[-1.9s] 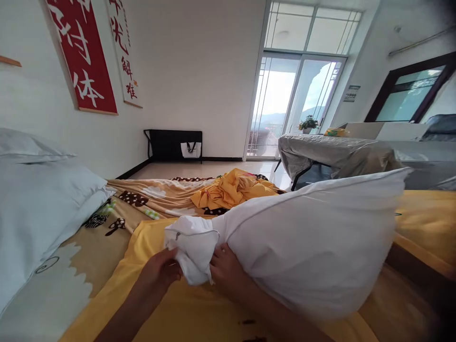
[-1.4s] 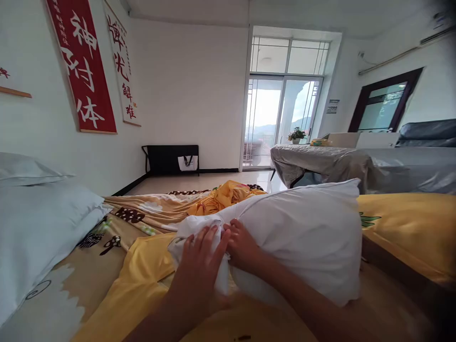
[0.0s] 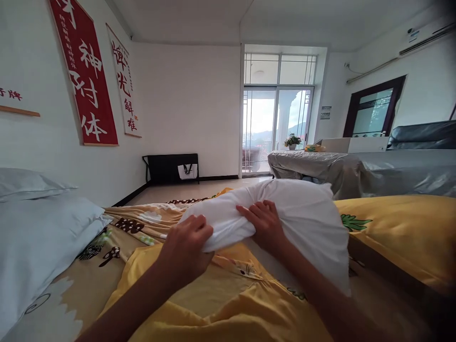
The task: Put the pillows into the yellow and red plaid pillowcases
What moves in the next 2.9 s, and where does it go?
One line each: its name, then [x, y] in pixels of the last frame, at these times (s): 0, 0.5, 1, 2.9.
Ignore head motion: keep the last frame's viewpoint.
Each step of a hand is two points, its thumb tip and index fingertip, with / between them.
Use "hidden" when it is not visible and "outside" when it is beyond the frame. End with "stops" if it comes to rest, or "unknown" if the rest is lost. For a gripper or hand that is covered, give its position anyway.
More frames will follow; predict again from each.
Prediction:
white pillow: [285, 226] [291, 258] [277, 259] [259, 249]
yellow pillowcase: [210, 299] [210, 299] [210, 299] [131, 272]
left hand: [205, 242]/[206, 245] [193, 249]/[196, 248] [191, 256]/[195, 255] [184, 253]/[185, 255]
right hand: [247, 216]/[236, 209] [230, 244]/[228, 244] [210, 268]/[199, 240] [195, 276]/[193, 276]

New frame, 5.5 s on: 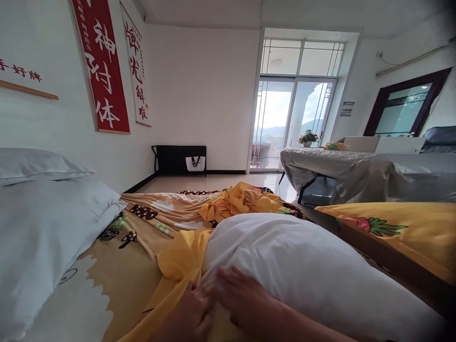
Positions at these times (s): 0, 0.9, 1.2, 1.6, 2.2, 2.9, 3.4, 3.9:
white pillow: [306, 271] hidden hidden [282, 282] [288, 269] [297, 277] [282, 282] [286, 257]
yellow pillowcase: [178, 280] [176, 300] [178, 293] [174, 303] [175, 282] [177, 271] [178, 287] [189, 263]
left hand: [208, 313]/[210, 317] [242, 296]/[239, 301] [230, 277]/[225, 282] [200, 280]/[202, 283] [195, 230]/[196, 226] [246, 234]/[249, 231] [210, 239]/[209, 240] [229, 204]/[228, 204]

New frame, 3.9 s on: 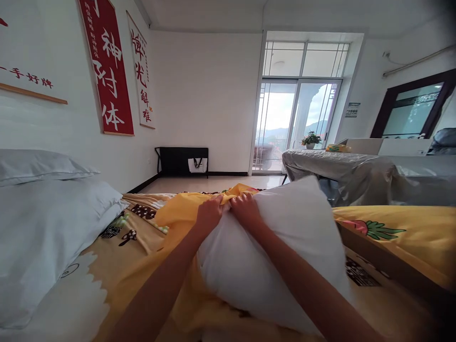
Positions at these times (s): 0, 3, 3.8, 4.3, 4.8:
white pillow: [274, 256] [251, 237] stops
yellow pillowcase: [182, 261] [203, 243] [196, 242] [198, 245] [201, 249]
left hand: [222, 205]/[222, 205] [187, 234]/[182, 242] [167, 229]/[171, 221] [182, 238]/[184, 235] [192, 241]/[192, 242]
right hand: [234, 205]/[232, 205] [191, 234]/[193, 244] [187, 257]/[189, 262] [201, 240]/[202, 250] [198, 230]/[204, 238]

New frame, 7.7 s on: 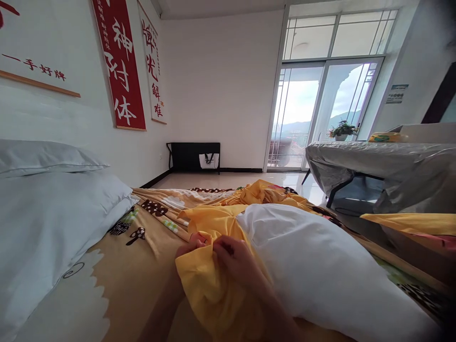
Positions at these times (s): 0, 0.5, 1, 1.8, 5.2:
white pillow: [306, 266] [306, 266] [306, 266] [306, 266] [288, 296]
yellow pillowcase: [221, 276] [223, 272] [218, 268] [224, 274] [182, 292]
right hand: [212, 251]/[212, 256] [221, 246]/[217, 251] [210, 257]/[215, 269] [209, 250]/[216, 256] [245, 238]/[247, 232]

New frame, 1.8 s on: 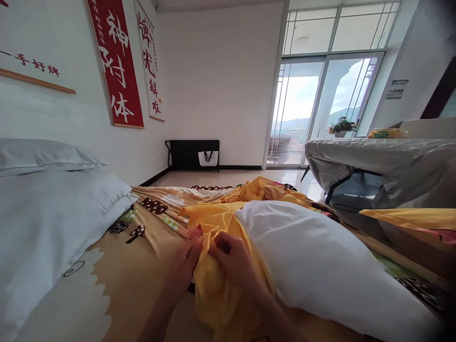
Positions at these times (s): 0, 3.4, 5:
white pillow: [303, 261] [292, 287] [301, 309]
yellow pillowcase: [224, 271] [183, 289] [165, 267]
left hand: [205, 241]/[210, 248] [136, 240]/[130, 235] [218, 282]/[228, 278]
right hand: [209, 247]/[216, 253] [245, 235]/[247, 229] [240, 221]/[253, 224]

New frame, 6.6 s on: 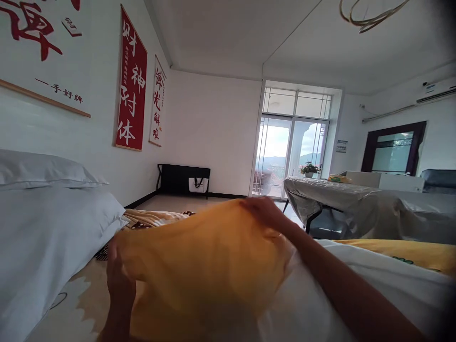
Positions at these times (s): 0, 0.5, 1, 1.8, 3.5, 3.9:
white pillow: [303, 294] [309, 294] [311, 295] [282, 275] stops
yellow pillowcase: [207, 266] [217, 261] [212, 266] [202, 272] [206, 258] [208, 260]
right hand: [242, 202]/[253, 213] [250, 200]/[258, 212] [254, 209]/[260, 219] [197, 246]/[194, 243] [157, 282]/[164, 293] [172, 253]/[167, 259]

